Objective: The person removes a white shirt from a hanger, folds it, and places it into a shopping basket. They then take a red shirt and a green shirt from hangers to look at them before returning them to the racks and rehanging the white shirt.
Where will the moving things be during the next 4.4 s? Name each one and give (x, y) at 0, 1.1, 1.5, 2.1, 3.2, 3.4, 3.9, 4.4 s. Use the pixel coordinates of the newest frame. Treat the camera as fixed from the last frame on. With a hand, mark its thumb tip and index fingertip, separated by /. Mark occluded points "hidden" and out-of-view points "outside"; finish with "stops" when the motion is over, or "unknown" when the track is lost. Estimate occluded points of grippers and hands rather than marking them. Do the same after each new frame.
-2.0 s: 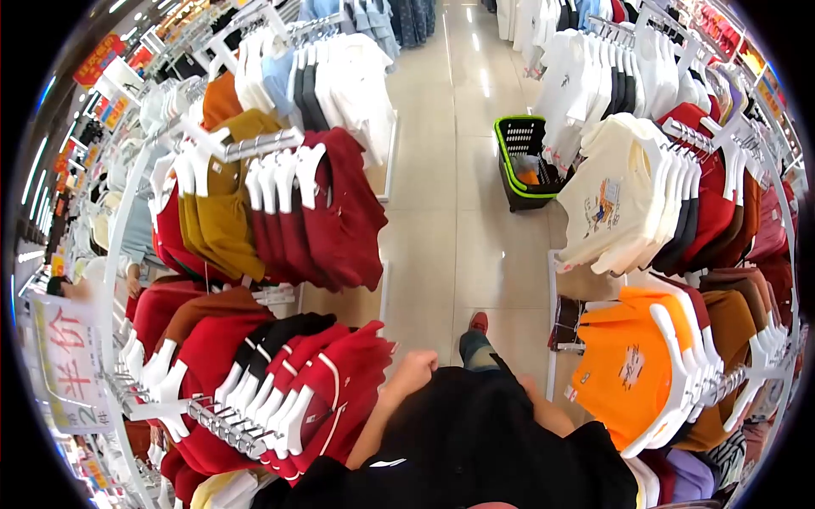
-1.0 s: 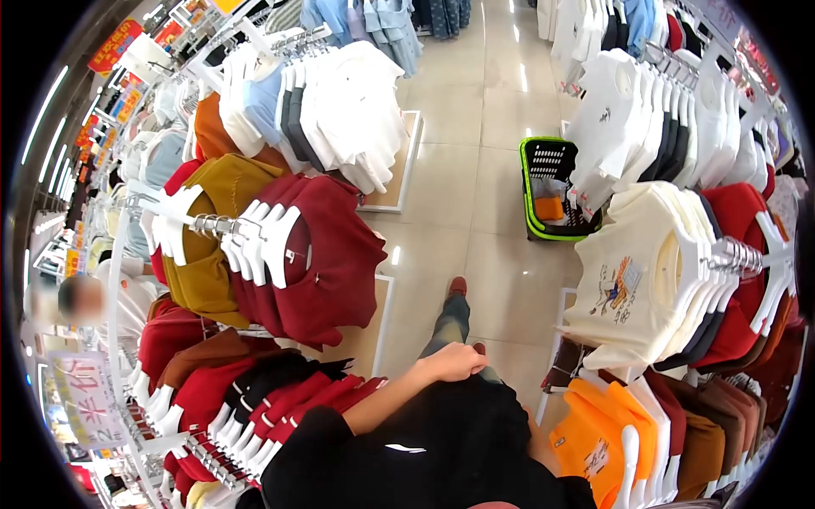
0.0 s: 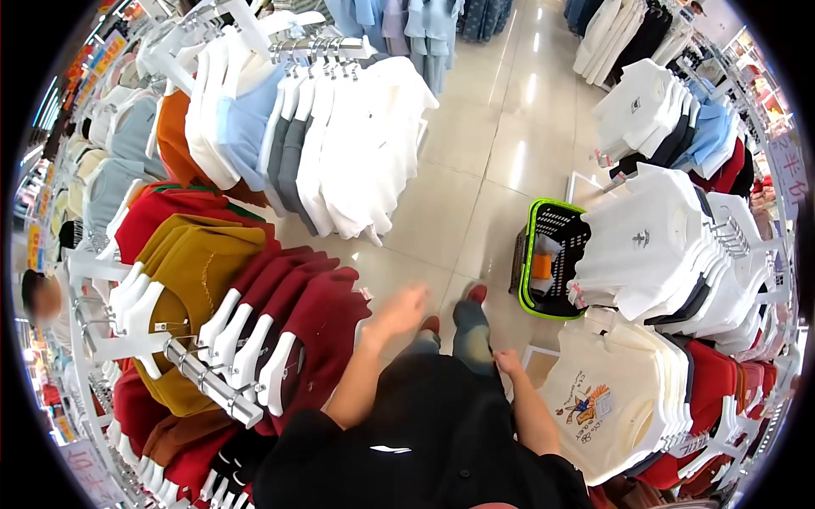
white shirt: (388, 140) (371, 170) (421, 154) (522, 193) (478, 146) (474, 136) (465, 139) (493, 164)
white plastic hanger: (357, 87) (382, 86) (510, 83) (583, 100) (538, 28) (548, 37) (567, 31) (558, 5)
left hand: (418, 301)/(424, 296) (405, 126)/(384, 116) (487, 113)/(482, 94) (540, 103)/(543, 93) (451, 39)/(453, 47) (441, 26)/(448, 36) (455, 17)/(468, 27) (539, 72)/(537, 80)
right hand: (493, 351)/(493, 357) (550, 255)/(548, 258) (540, 231)/(540, 235) (589, 117)/(589, 105) (542, 55)/(547, 53) (543, 52)/(548, 50) (562, 49)/(561, 50) (548, 13)/(550, 24)

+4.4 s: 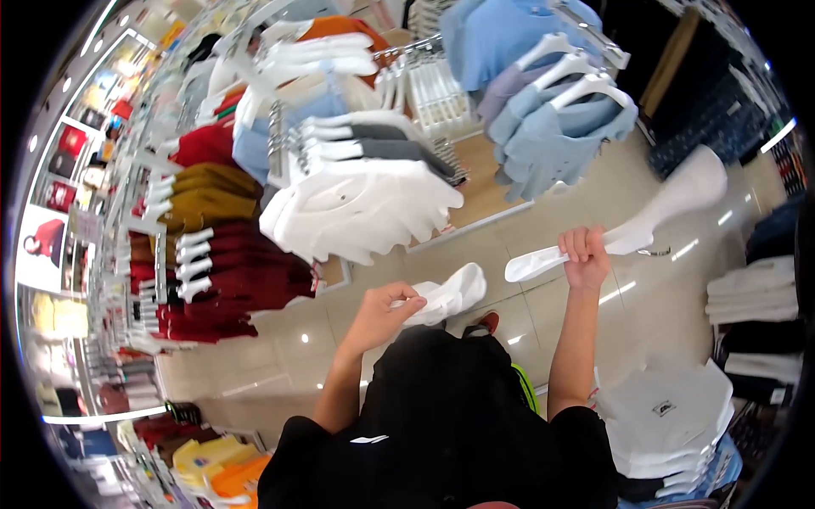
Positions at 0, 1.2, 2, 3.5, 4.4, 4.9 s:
white shirt: (446, 295) (342, 316) (389, 293) (398, 290) (328, 324) (330, 374)
white plastic hanger: (621, 238) (331, 205) (325, 183) stops
left hand: (422, 298)/(419, 302) (344, 329)/(344, 326) (391, 311)/(390, 310) (325, 241)/(329, 249) (265, 253)/(275, 250) (253, 380)/(264, 376)
right hand: (598, 234)/(591, 249) (342, 215)/(349, 198) (475, 302)/(481, 269) (518, 308)/(512, 319) (419, 378)/(427, 368) (374, 445)/(378, 435)

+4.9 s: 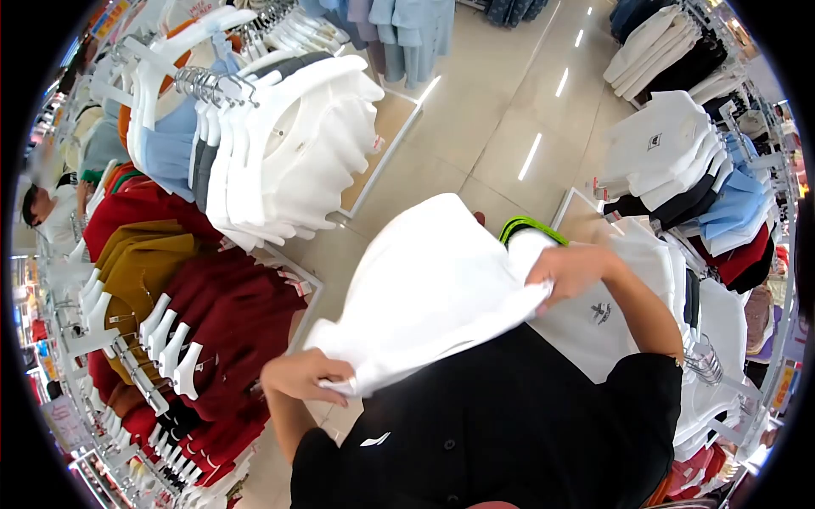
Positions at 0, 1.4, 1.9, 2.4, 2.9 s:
white shirt: (427, 290) (377, 234) (342, 242) (342, 271) (369, 260)
left hand: (344, 404)/(352, 384) (389, 253)/(387, 251) (346, 274)/(354, 250) (360, 294)/(306, 235) (348, 269)/(347, 247)
right hand: (543, 314)/(532, 303) (396, 245)/(398, 247) (367, 283)/(359, 260) (397, 264)/(365, 264) (404, 249)/(375, 242)

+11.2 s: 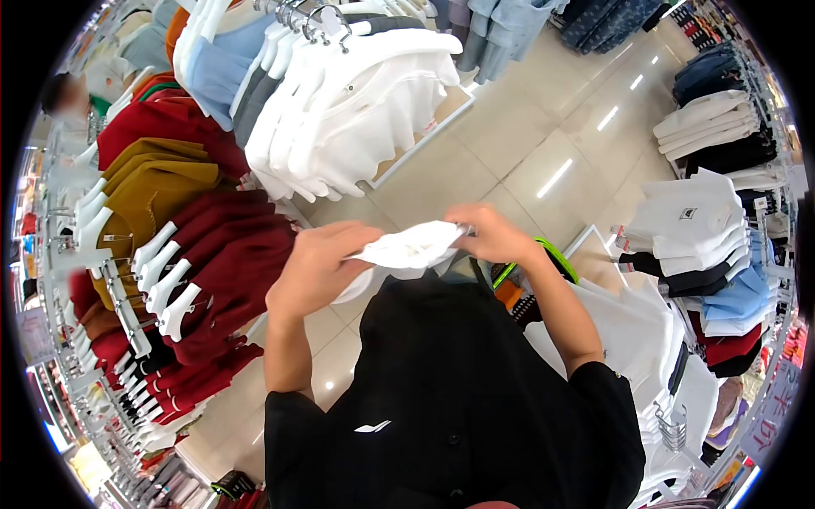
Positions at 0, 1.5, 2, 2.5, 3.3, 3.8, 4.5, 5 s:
white shirt: (410, 248) (638, 236) (563, 263) (528, 272) (555, 252) hidden hidden hidden
left hand: (369, 261)/(382, 237) (626, 215)/(626, 205) (513, 193)/(508, 178) (498, 209)/(494, 184) (489, 221)/(473, 207) (422, 274)/(410, 283) (414, 343)/(415, 347) (450, 356)/(452, 356)

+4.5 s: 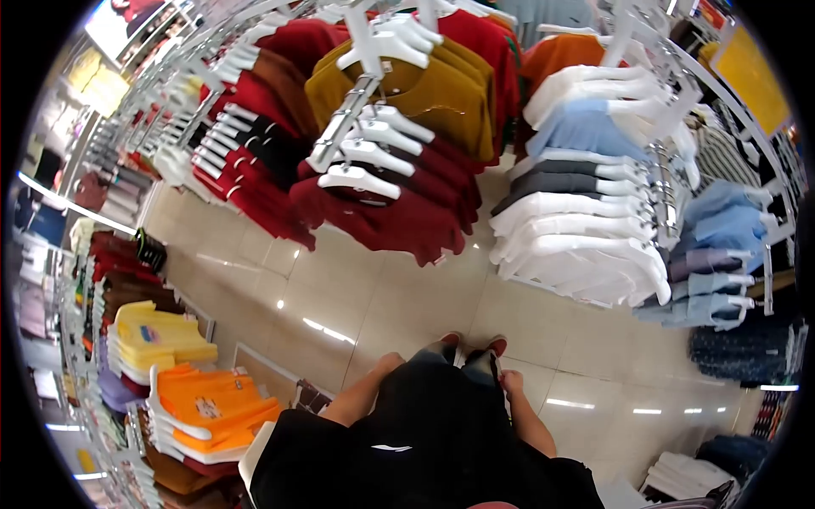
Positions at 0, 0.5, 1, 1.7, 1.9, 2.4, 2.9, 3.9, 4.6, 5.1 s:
dark red shirt on a white hanger: (376, 223) (376, 223) (390, 236) (392, 247) (385, 282) (333, 353) (317, 358) (285, 342) (274, 314) (250, 322)
left hand: (407, 361)/(401, 362) (410, 395)/(408, 397) (424, 425)/(424, 423) (398, 406)/(400, 409) (344, 391)/(343, 384) (257, 414)/(245, 407) (231, 420)/(234, 415) (202, 320)/(208, 320) (197, 311)/(191, 308) (180, 334)/(174, 335)
right hand: (501, 371)/(499, 373) (486, 243)/(482, 242) (396, 227)/(395, 198) (357, 285)/(357, 266) (333, 332)/(327, 313) (264, 408)/(254, 392) (230, 404)/(229, 395) (206, 296)/(207, 299) (193, 278)/(198, 280) (169, 300)/(173, 301)

